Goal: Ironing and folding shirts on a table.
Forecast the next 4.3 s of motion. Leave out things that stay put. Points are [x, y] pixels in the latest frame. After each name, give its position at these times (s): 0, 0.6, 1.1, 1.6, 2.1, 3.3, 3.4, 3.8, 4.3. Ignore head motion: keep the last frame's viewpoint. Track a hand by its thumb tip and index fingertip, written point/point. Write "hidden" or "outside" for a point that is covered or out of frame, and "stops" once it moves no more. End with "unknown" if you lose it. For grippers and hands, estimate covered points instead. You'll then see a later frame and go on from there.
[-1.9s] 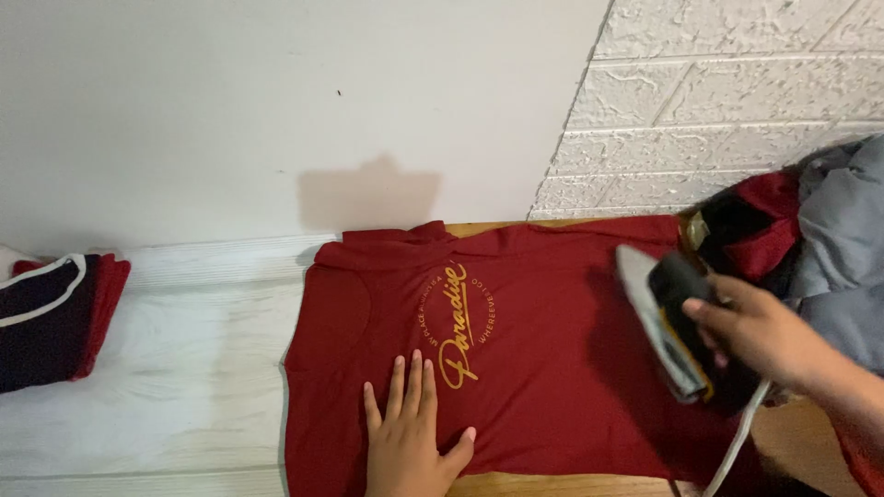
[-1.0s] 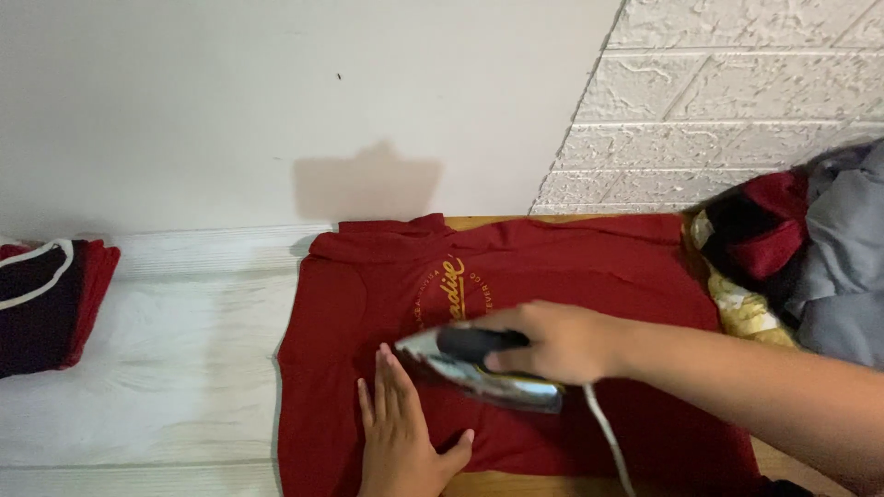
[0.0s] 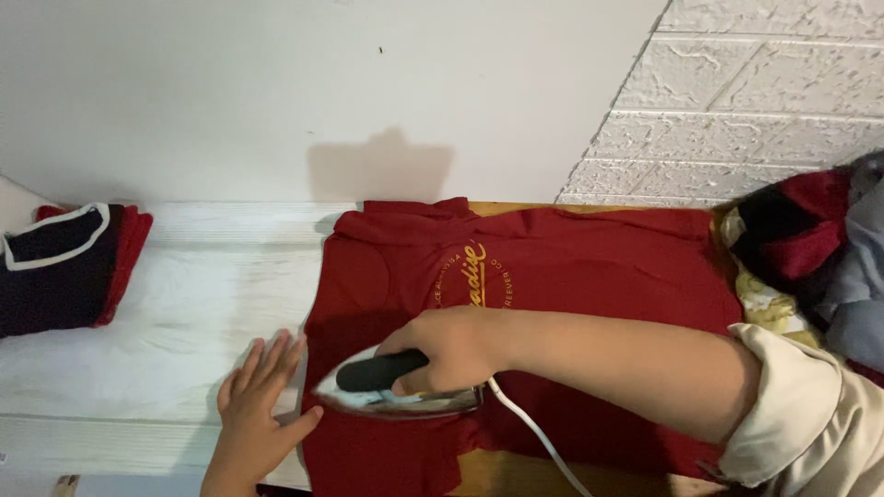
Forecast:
black and silver clothes iron: [401, 381] [453, 408] [550, 419] [654, 438] [761, 425] outside stops
red T-shirt with gold Paradise print: [528, 338] [528, 338] [528, 338] [528, 338] [528, 338] [510, 400] [508, 397] [515, 397] [516, 388]
left hand: [321, 412]/[306, 351] [309, 442]/[312, 339] [308, 441]/[308, 337] [305, 440]/[304, 339] [299, 427]/[294, 340] unknown
right hand: [398, 389]/[381, 366] [437, 414]/[427, 389] [538, 449]/[513, 420] [669, 437]/[642, 406] [785, 405]/[773, 388] outside [684, 461]/[694, 452] [701, 337]/[693, 313] [676, 326]/[661, 289]

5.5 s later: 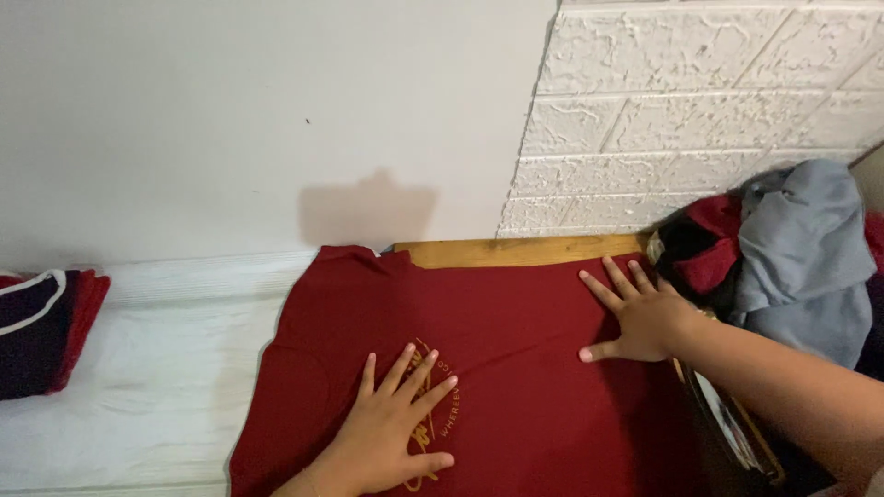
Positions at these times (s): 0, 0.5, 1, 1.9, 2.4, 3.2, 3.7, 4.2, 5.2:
black and silver clothes iron: [753, 421] [753, 421] [753, 421] [561, 352] [537, 373] [599, 339] [623, 390] [665, 361] [669, 341]
left hand: [450, 455]/[451, 370] outside/[581, 474] outside/[559, 466] [557, 490]/[551, 474] [556, 490]/[553, 471] outside/[552, 476] outside/[552, 472] [490, 475]/[481, 391] [464, 441]/[457, 350]
right hand: [585, 358]/[583, 274] [589, 409]/[578, 328] [730, 350]/[784, 336] [579, 345]/[558, 315] [569, 367]/[545, 335] [619, 320]/[608, 303] [645, 365]/[628, 343] [688, 339]/[671, 307] [684, 314]/[678, 290]

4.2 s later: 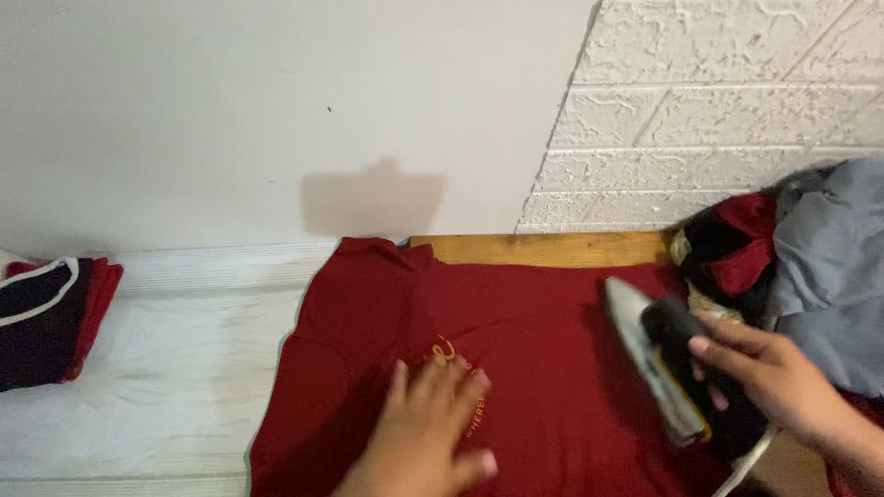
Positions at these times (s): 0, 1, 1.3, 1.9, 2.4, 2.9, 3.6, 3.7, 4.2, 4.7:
black and silver clothes iron: [684, 370] [689, 349] [660, 367] [692, 364] [726, 389] [727, 386] [635, 415] [613, 400] [545, 357] [423, 383]
left hand: [497, 479]/[487, 392] [471, 444]/[465, 350] [472, 438]/[466, 347] [474, 426]/[462, 349] [471, 423]/[461, 351] [470, 420]/[460, 350] [468, 416]/[460, 348] [470, 415]/[460, 348] [467, 408]/[456, 341] [320, 341]/[299, 315]
right hand: [702, 343]/[684, 310] [698, 318]/[692, 292] [671, 332]/[664, 301] [690, 345]/[688, 306] [744, 361]/[742, 335] [747, 374]/[744, 328] [648, 406]/[634, 376] [625, 394]/[606, 359] [565, 361]/[543, 327] [464, 391]/[441, 352]

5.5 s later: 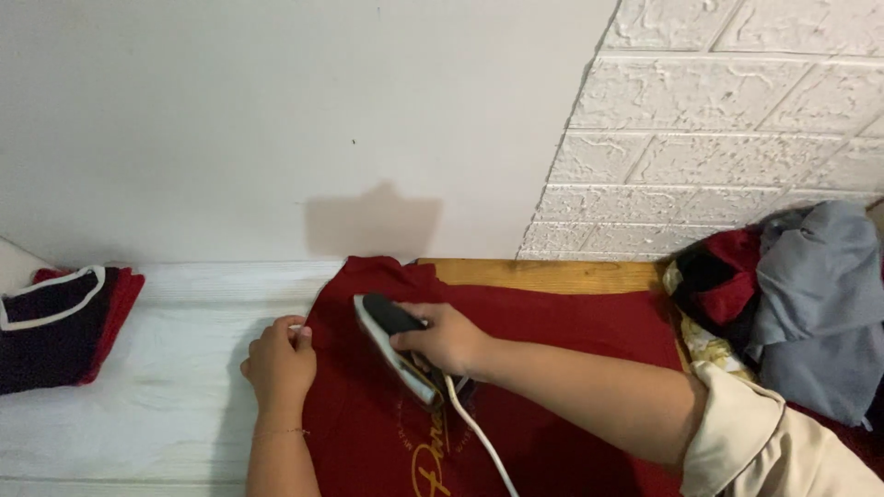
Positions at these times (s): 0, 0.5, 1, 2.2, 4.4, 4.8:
black and silver clothes iron: [405, 348] [469, 360] [574, 350] [676, 356] [752, 420] [752, 420]
red T-shirt with gold Paradise print: [495, 403] [495, 403] [495, 403] [495, 403] [488, 419] outside
left hand: [308, 332]/[302, 326] [314, 335]/[289, 320] [318, 329]/[316, 316] [386, 347]/[359, 305] unknown
right hand: [397, 340]/[392, 309] [465, 348]/[452, 316] [590, 343]/[575, 316] [697, 336]/[686, 325] [663, 494]/[650, 470] unknown

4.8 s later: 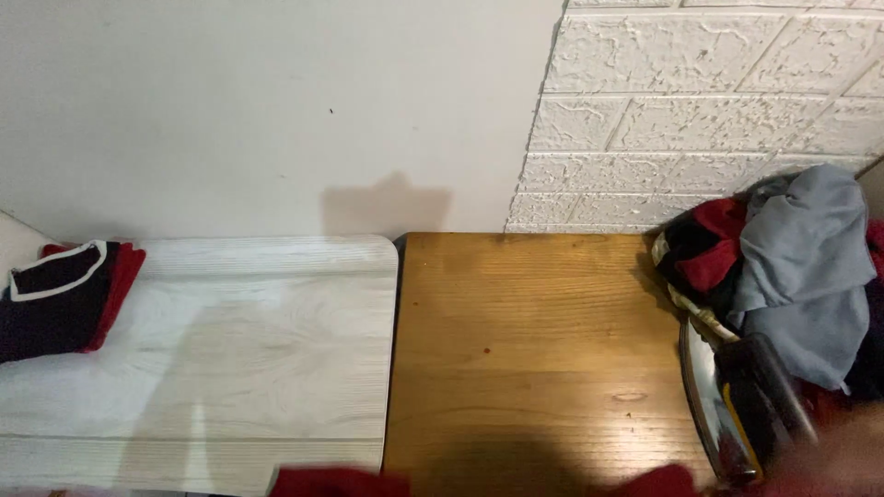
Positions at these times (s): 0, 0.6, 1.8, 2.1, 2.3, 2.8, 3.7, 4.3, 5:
red T-shirt with gold Paradise print: [477, 490] [483, 311] [483, 359] [485, 333] [487, 333] [474, 356] [470, 374] stops
left hand: [42, 422]/[57, 413] [410, 340]/[385, 283] [328, 399]/[323, 417] [296, 277]/[309, 306] [307, 343]/[295, 362] [272, 371]/[269, 370] [339, 373]/[337, 355] [309, 385]/[344, 382] [335, 313]/[336, 301]

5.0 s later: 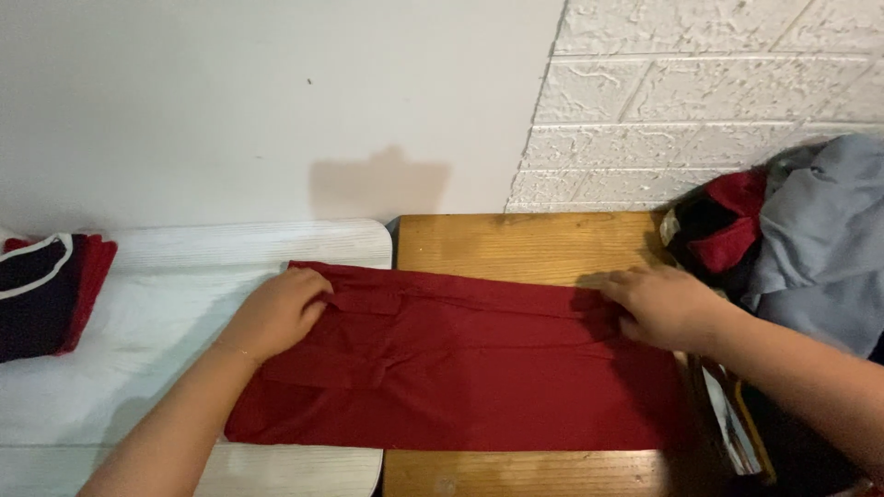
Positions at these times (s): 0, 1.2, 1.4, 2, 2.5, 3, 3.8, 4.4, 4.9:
red T-shirt with gold Paradise print: [467, 363] [466, 367] [466, 369] [468, 379] [466, 376] [468, 369] [469, 354] [478, 367] [416, 346]
left hand: [323, 301]/[325, 287] [275, 368]/[287, 339] [301, 380]/[303, 349] [294, 386]/[295, 313] [284, 336]/[254, 296] [377, 393]/[346, 329] outside/[583, 449] outside [434, 419]/[401, 402]
right hand: [627, 323]/[601, 288] [639, 358]/[619, 331] [636, 365]/[614, 336] [408, 373]/[356, 346] [392, 327]/[396, 295] [540, 336]/[541, 282] [624, 365]/[636, 349] [664, 398]/[638, 372] [488, 305]/[467, 293]

